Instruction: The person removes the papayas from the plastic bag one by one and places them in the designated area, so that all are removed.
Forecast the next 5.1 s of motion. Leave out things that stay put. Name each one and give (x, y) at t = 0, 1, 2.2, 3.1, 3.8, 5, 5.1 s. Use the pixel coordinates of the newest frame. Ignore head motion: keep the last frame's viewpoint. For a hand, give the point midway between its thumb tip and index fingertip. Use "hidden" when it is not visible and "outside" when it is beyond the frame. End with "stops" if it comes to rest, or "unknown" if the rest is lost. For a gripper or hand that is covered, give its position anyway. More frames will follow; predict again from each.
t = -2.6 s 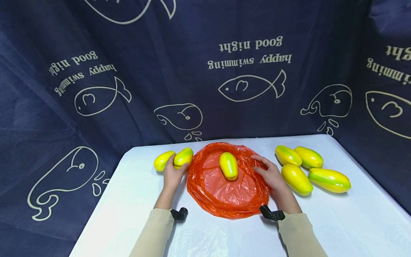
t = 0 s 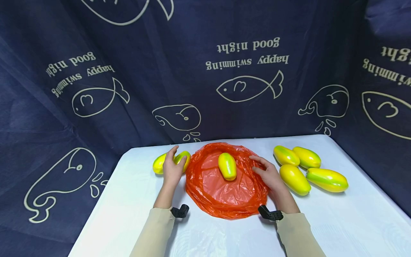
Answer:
left hand: (182, 151) (205, 152) (222, 157) (226, 161) (227, 163) (220, 162) (219, 162)

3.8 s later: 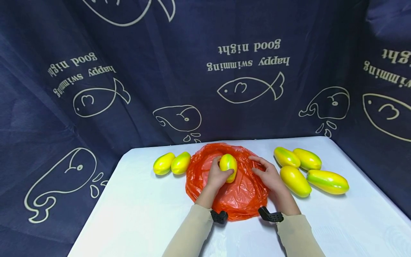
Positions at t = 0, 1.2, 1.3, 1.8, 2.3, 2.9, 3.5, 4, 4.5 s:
yellow-green papaya: (229, 168) (222, 167) (220, 167) (212, 166) (199, 167) (176, 175) (170, 185) stops
left hand: (228, 164) (221, 163) (219, 163) (211, 162) (199, 164) (175, 172) (169, 181) stops

